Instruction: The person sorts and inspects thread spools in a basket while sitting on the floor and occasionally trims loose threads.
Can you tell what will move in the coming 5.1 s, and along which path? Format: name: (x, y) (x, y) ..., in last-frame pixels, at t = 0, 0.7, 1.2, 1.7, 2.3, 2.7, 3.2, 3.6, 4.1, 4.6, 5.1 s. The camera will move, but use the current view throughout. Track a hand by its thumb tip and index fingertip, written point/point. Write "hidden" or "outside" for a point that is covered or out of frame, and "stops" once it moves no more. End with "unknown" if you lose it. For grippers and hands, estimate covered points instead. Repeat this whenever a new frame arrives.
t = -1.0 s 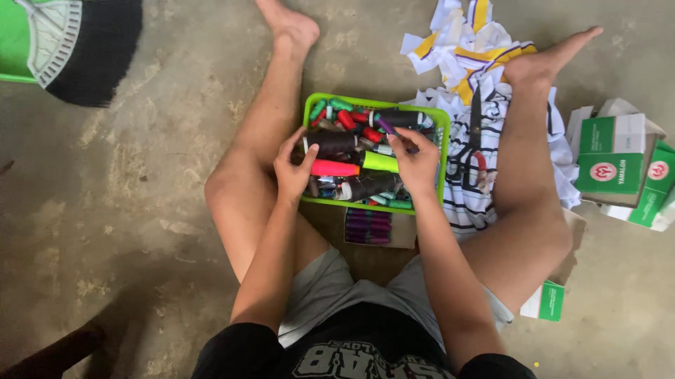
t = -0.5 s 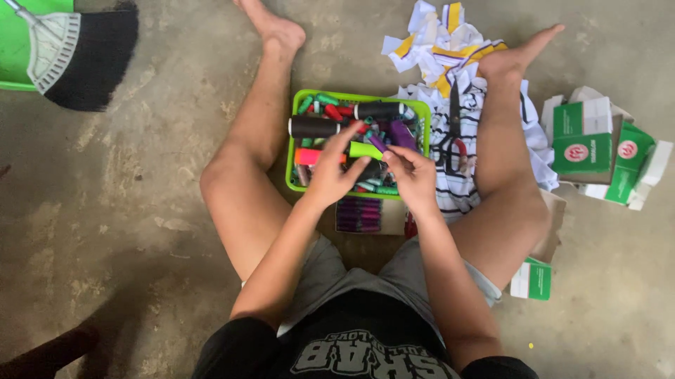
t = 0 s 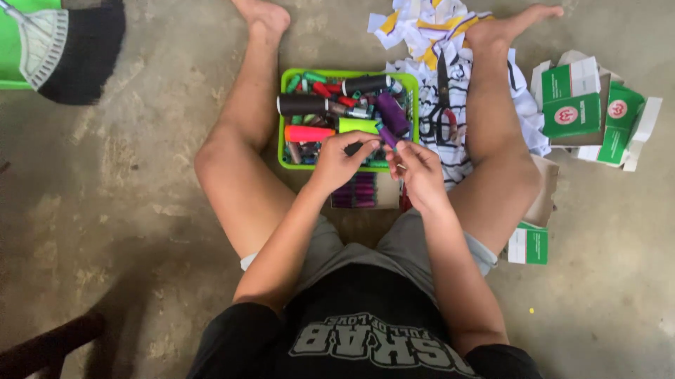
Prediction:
small purple thread spool: (387, 136) (396, 168) (385, 205) (386, 187) (384, 193) (372, 235) (385, 202) (380, 213) (375, 208) (377, 200) (381, 204)
left hand: (378, 143)/(383, 141) (394, 178)/(397, 183) (387, 191)/(391, 193) (388, 207)/(389, 207) (387, 206)/(388, 209) (379, 223)/(382, 227) (382, 211)/(385, 216) (383, 218)/(384, 218) (371, 208)/(371, 208) (383, 205)/(385, 212) (374, 202)/(378, 206)
right hand: (400, 145)/(390, 147) (403, 179)/(407, 188) (400, 199)/(399, 220) (399, 183)/(394, 207) (394, 192)/(388, 206) (392, 230)/(384, 237) (395, 200)/(396, 213) (397, 211)/(390, 226) (380, 209)/(391, 218) (392, 198)/(388, 216) (387, 203)/(392, 213)

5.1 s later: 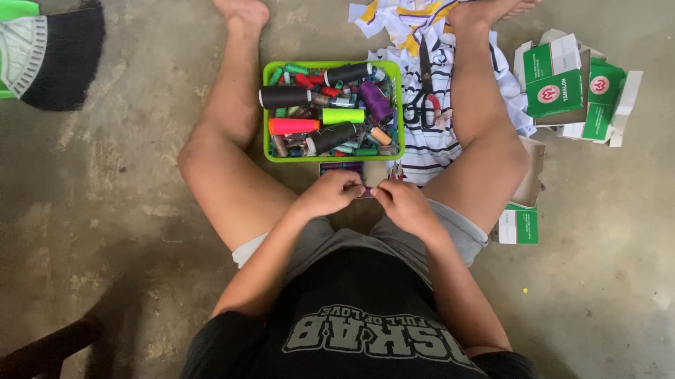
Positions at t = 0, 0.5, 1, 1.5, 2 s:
small purple thread spool: (368, 189) (362, 206) (363, 206) (365, 184) (363, 182)
left hand: (361, 188)/(366, 192) (349, 206)/(358, 203) (355, 205)/(356, 210) (363, 195)/(367, 192) (363, 190)/(365, 190)
right hand: (375, 188)/(381, 198) (376, 200)/(374, 213) (368, 205)/(371, 207) (372, 193)/(379, 190) (376, 188)/(379, 186)

